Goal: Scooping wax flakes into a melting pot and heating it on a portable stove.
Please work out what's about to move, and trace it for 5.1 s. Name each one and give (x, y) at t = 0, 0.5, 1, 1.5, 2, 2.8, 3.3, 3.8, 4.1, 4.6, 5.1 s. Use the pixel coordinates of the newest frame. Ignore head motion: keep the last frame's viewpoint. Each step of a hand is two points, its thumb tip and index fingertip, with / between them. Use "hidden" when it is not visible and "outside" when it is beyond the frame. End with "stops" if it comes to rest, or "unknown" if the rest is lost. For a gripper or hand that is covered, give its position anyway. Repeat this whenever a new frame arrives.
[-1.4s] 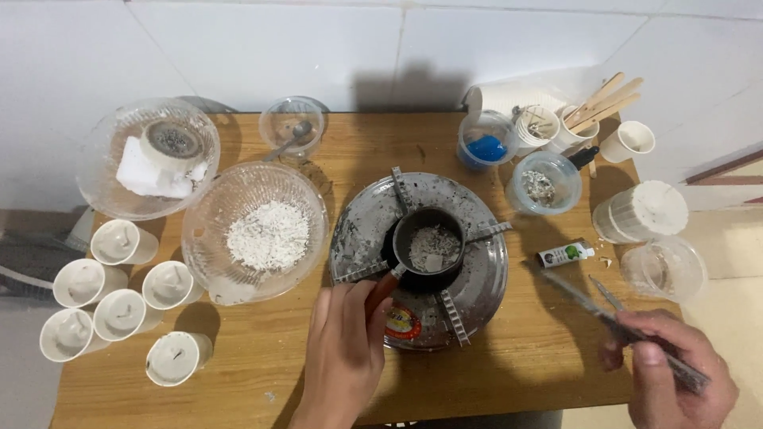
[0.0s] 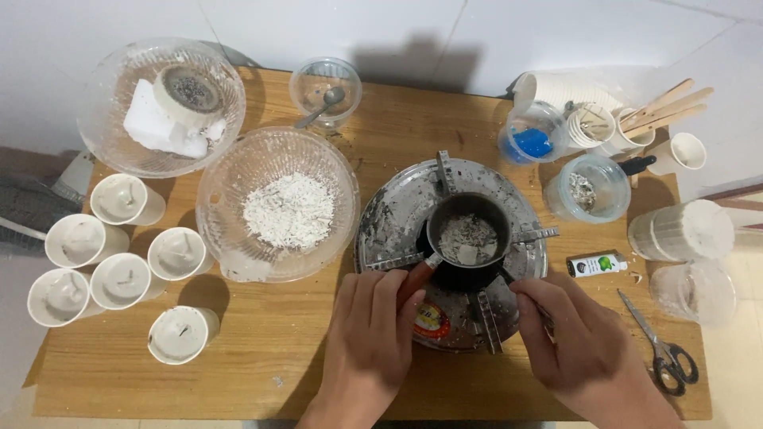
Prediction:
long metal tweezers: (533, 305) (532, 292) (534, 291) (535, 304) (548, 302) (548, 251) (528, 248) (540, 265) (529, 254) (563, 270) (619, 305)
right hand: (524, 302)/(517, 286) (524, 291)/(518, 274) (527, 289)/(519, 272) (525, 299)/(517, 282) (562, 309)/(554, 301) (602, 252)/(564, 240) (566, 257)/(535, 244) (595, 280)/(554, 262) (566, 271)/(532, 253) (628, 294)/(576, 270) (671, 349)/(652, 308)

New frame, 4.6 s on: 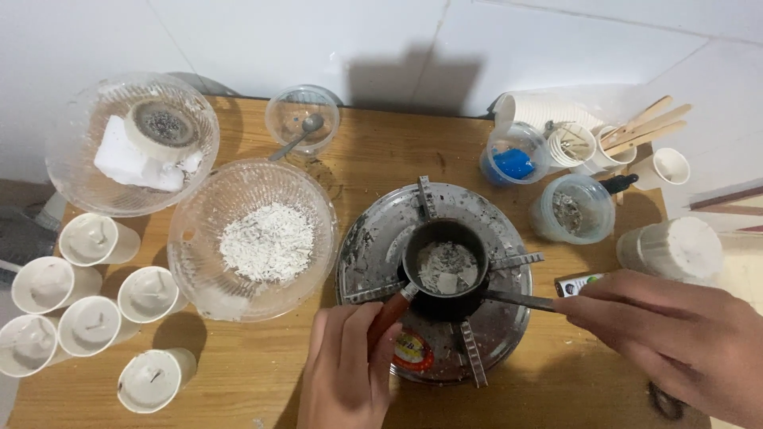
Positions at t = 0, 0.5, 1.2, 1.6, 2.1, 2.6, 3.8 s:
long metal tweezers: (546, 304) (605, 339) (606, 338) (597, 335) (644, 313) (636, 261) (629, 251)
left hand: (394, 330)/(383, 309) (404, 338)/(400, 310) (406, 344)/(399, 317) (406, 346)/(405, 317) (400, 348)/(391, 310) (388, 346)/(379, 308) (388, 346)/(379, 309)
right hand: (612, 331)/(559, 303) (661, 387)/(639, 344) (638, 384)/(636, 360) (625, 381)/(617, 351) (661, 370)/(654, 349) (645, 280)/(639, 256) (638, 274)/(633, 252)

